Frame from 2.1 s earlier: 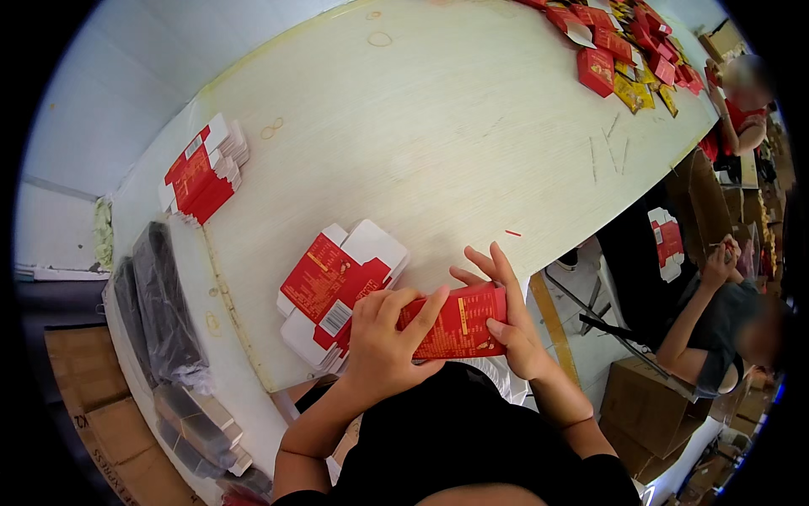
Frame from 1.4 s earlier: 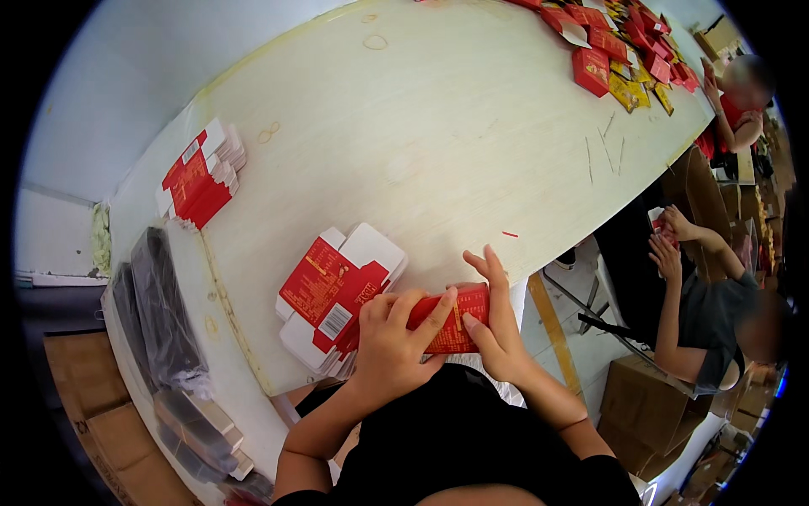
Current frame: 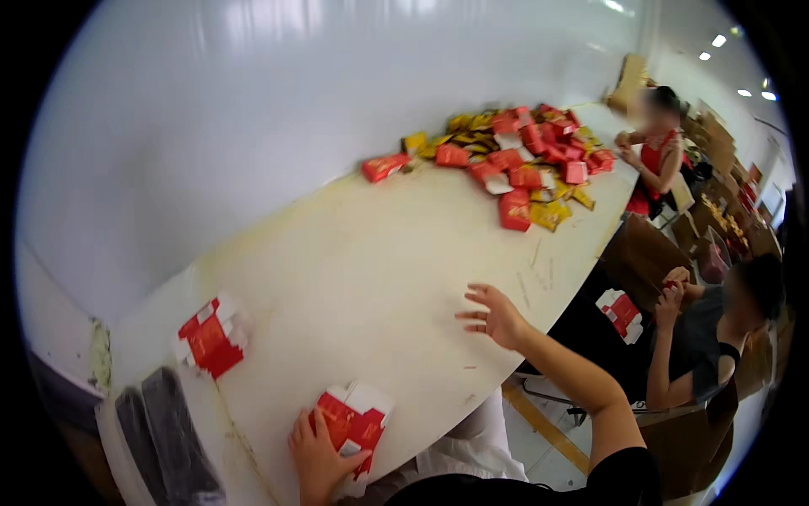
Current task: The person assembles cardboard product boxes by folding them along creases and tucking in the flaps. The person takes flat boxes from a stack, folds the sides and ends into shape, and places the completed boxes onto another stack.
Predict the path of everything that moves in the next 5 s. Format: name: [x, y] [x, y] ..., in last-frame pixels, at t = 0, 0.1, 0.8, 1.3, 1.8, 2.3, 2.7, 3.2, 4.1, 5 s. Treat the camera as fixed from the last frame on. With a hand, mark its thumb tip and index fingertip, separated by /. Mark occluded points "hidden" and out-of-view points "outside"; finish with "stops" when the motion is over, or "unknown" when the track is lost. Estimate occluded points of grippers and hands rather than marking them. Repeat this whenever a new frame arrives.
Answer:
red cardboard product box: [344, 428] [343, 429] [372, 433] [392, 429] [394, 431] [396, 436] [403, 438] [403, 438] hidden hidden
red cardboard product box: hidden hidden [328, 425] [328, 425] [328, 425] [328, 425] [328, 425] [328, 425] [341, 424] [370, 421]
left hand: [361, 450]/[317, 413] [363, 452]/[316, 412] [396, 451]/[347, 409] [409, 449]/[397, 404] [420, 442]/[396, 405] [434, 441]/[389, 396] [436, 446]/[399, 398] [428, 432]/[402, 398] [350, 447]/[305, 405] [387, 444]/[334, 401]
right hand: [476, 287]/[469, 285] [468, 308]/[459, 304] [430, 411]/[420, 407] [437, 414]/[425, 391] [412, 427]/[395, 386] [419, 447]/[397, 397] [433, 438]/[411, 392] [416, 440]/[407, 394] [525, 234]/[519, 234] [402, 414]/[395, 400]

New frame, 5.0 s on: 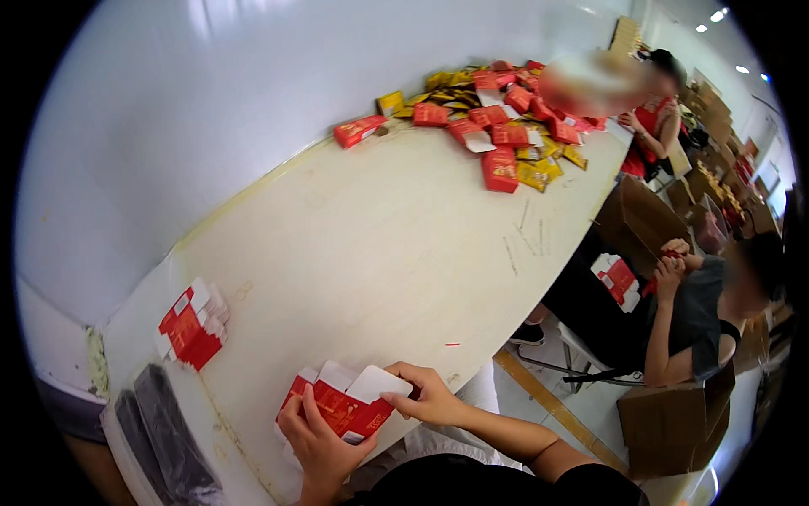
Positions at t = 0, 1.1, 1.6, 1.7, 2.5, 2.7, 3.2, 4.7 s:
red cardboard product box: [346, 407] [393, 401] [382, 403] [379, 406] [386, 399] [381, 399] [464, 246] hidden
red cardboard product box: hidden [316, 413] [316, 413] [316, 413] [316, 413] [316, 413] [316, 413] [381, 415]
left hand: [370, 428]/[310, 386] [418, 413]/[398, 367] [424, 403]/[413, 365] [419, 401]/[403, 357] [426, 397]/[402, 358] [415, 392]/[398, 357] [340, 422]/[283, 376] [401, 425]/[374, 386]
right hand: [382, 397]/[375, 381] [438, 384]/[417, 335] [433, 399]/[409, 337] [413, 410]/[407, 342] [427, 405]/[414, 352] [420, 405]/[406, 355] [504, 219]/[484, 235] [425, 372]/[420, 372]

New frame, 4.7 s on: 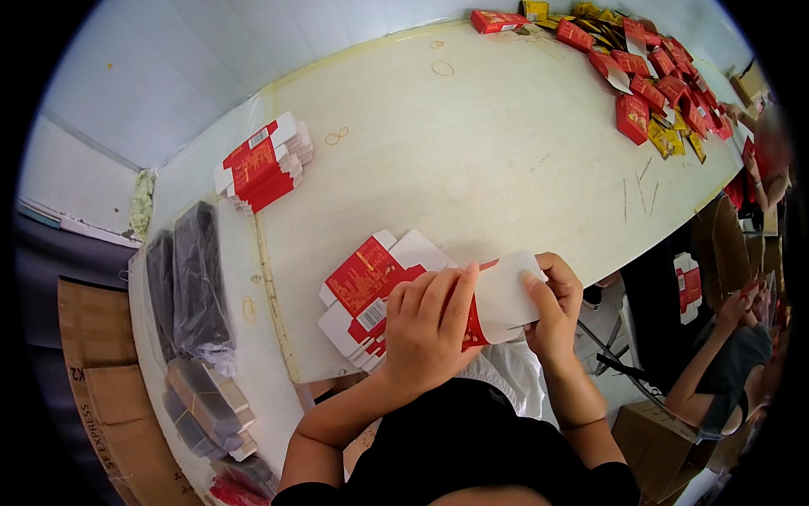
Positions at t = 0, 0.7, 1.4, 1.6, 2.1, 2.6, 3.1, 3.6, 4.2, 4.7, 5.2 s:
red cardboard product box: [463, 307] [472, 315] [467, 321] [463, 320] [470, 325] [464, 327] [476, 305] [675, 56] hidden hidden hidden
red cardboard product box: [372, 287] [372, 287] [372, 287] [372, 287] [372, 287] [372, 287] [372, 287] [382, 282] [435, 288] [464, 299] [469, 308]
left hand: [472, 328]/[472, 270] [483, 354]/[497, 275] [490, 341]/[485, 277] [489, 341]/[481, 270] [487, 345]/[485, 279] [490, 344]/[483, 286] [476, 342]/[457, 258] [395, 315]/[354, 250] [445, 322]/[422, 243] [465, 332]/[466, 278] [488, 339]/[487, 249]
right hand: [528, 274]/[521, 273] [543, 271]/[530, 271] [486, 320]/[489, 258] [491, 331]/[489, 260] [503, 325]/[495, 265] [487, 334]/[487, 271] [507, 280]/[495, 253] [579, 158]/[553, 156] [499, 281]/[494, 275] [518, 293]/[529, 252] [542, 293]/[515, 237]

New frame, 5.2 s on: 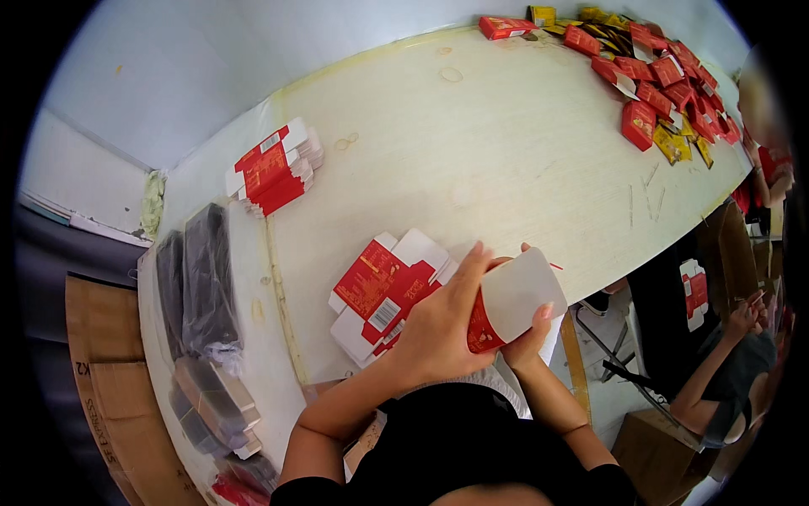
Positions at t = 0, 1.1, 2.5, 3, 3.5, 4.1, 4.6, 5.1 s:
red cardboard product box: [475, 314] [478, 311] [492, 327] [511, 306] [660, 73] [666, 75] stops
red cardboard product box: [382, 288] [382, 288] [382, 288] [382, 288] [382, 288] [397, 292] [404, 294] [463, 314]
left hand: [493, 344]/[493, 256] [497, 342]/[485, 279] [512, 340]/[514, 281] [533, 325]/[502, 249] [417, 315]/[378, 245] [413, 319]/[380, 250] [428, 322]/[385, 259] [469, 335]/[481, 289]
right hand: [547, 300]/[522, 244] [516, 277]/[499, 244] [506, 350]/[518, 283] [514, 330]/[526, 293] [706, 121]/[683, 121] [539, 278]/[535, 256] [453, 288]/[456, 272] [514, 293]/[494, 257]

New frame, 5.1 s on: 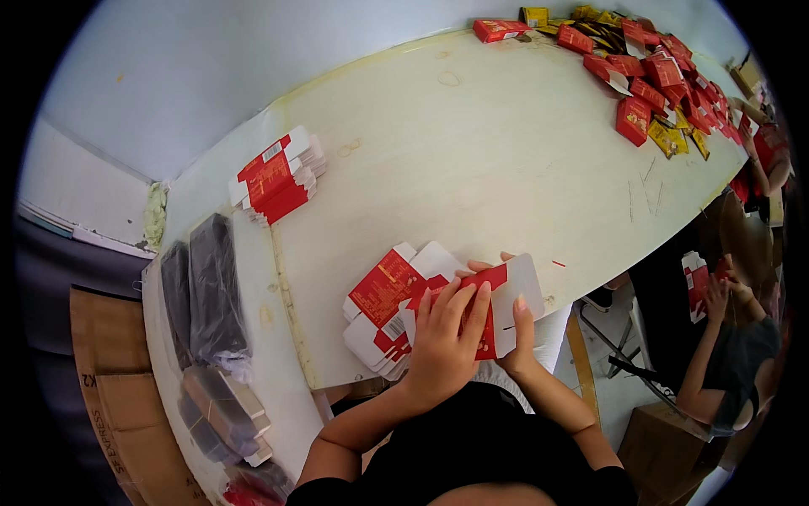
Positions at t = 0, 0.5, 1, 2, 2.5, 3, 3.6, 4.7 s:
red cardboard product box: [470, 314] [480, 317] [481, 312] [479, 325] [478, 322] [668, 32] hidden hidden
red cardboard product box: [394, 299] [394, 299] [394, 299] [394, 299] [394, 299] [394, 299] [406, 299] [455, 307]
left hand: [476, 335]/[486, 289] [495, 352]/[495, 274] [487, 349]/[485, 287] [499, 352]/[488, 275] [502, 346]/[484, 272] [415, 310]/[379, 246] [425, 328]/[402, 257] [466, 322]/[469, 279]
right hand: [519, 291]/[498, 257] [547, 289]/[503, 265] [493, 300]/[502, 250] [509, 325]/[504, 278] [493, 339]/[496, 282] [703, 107]/[683, 103] [533, 269]/[518, 261] [496, 308]/[496, 280]

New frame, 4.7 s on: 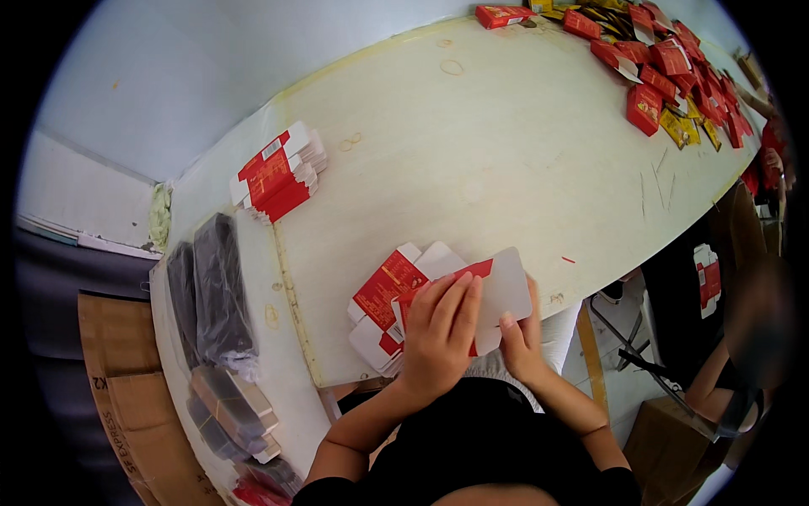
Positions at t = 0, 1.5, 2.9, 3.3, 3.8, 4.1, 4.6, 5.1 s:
red cardboard product box: [458, 307] [489, 331] [496, 314] [492, 315] [490, 314] [489, 338] [493, 334] [602, 139]
left hand: [470, 321]/[472, 278] [508, 352]/[498, 265] [514, 343]/[483, 251] [507, 345]/[487, 258] [510, 338]/[484, 254] [504, 327]/[510, 279] [494, 295]/[494, 291] [458, 278]/[450, 238]
right hand: [501, 307]/[500, 278] [513, 336]/[501, 288] [499, 328]/[510, 288] [526, 315]/[504, 287] [511, 322]/[504, 286] [525, 314]/[512, 292] [524, 297]/[521, 296] [653, 126]/[610, 118]

